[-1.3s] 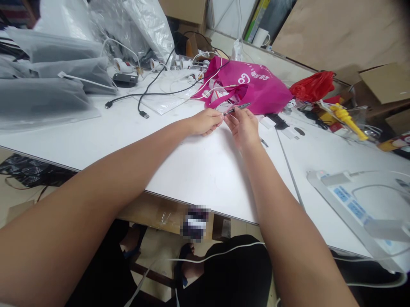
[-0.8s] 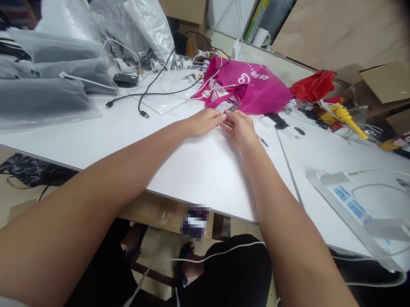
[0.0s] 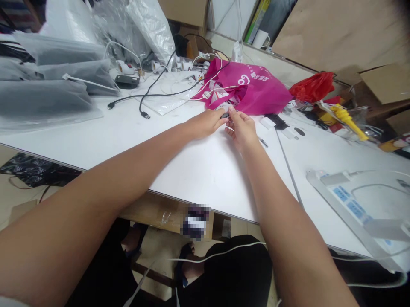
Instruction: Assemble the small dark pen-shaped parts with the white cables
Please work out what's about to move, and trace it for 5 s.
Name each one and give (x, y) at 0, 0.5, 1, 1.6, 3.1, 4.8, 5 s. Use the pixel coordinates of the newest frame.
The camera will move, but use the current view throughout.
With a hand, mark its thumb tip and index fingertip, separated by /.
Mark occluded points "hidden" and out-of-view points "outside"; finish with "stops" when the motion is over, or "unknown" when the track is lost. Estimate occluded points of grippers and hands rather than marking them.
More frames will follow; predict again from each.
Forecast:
dark and clear pen: (226, 114) (228, 117) (230, 110) (229, 111) (235, 113) hidden (251, 116)
left hand: (225, 121)/(227, 121) (227, 122)/(221, 127) (227, 114)/(223, 121) (227, 117)/(227, 120) (228, 120)/(228, 124) (228, 123)/(233, 120) (219, 125)/(227, 123)
right hand: (224, 100)/(232, 118) (232, 97)/(239, 118) (234, 95)/(232, 112) (229, 97)/(233, 114) (227, 97)/(233, 116) unknown

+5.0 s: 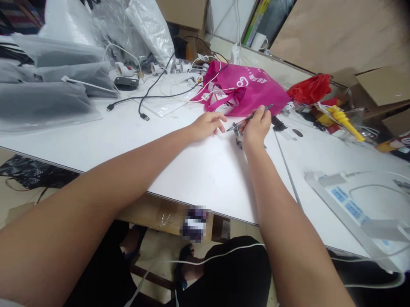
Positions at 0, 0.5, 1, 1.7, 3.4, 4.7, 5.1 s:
dark and clear pen: (249, 118) (239, 118) (248, 118) (245, 115) hidden (228, 113) (228, 116)
left hand: (218, 126)/(226, 124) (214, 126)/(222, 123) (221, 121)/(224, 124) (243, 113)/(237, 125) (260, 128)/(247, 130) (231, 104)/(224, 116) (229, 107)/(229, 113)
right hand: (249, 95)/(244, 112) (234, 102)/(236, 117) (261, 97)/(249, 113) (250, 98)/(241, 112) (248, 102)/(244, 122) unknown

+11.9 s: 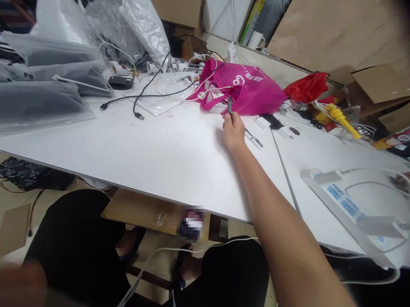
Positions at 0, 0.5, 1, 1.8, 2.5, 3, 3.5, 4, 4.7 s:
dark and clear pen: (231, 111) (232, 109) (225, 111) (223, 114) (219, 118) stops
right hand: (226, 108)/(224, 119) (228, 107)/(226, 115) (223, 113)/(219, 117) (217, 123)/(218, 114) (210, 129)/(209, 110) unknown

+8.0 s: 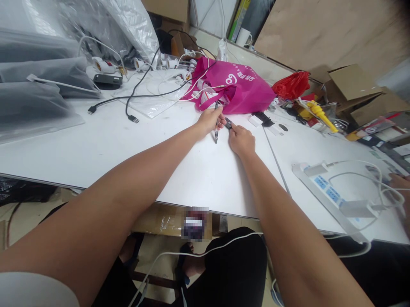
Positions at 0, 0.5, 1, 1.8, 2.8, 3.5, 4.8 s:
right hand: (233, 130)/(230, 124) (232, 131)/(233, 129) (233, 131)/(235, 129) (237, 132)/(236, 131) (234, 130)/(242, 125) (234, 128)/(238, 123) (234, 129)/(235, 122)

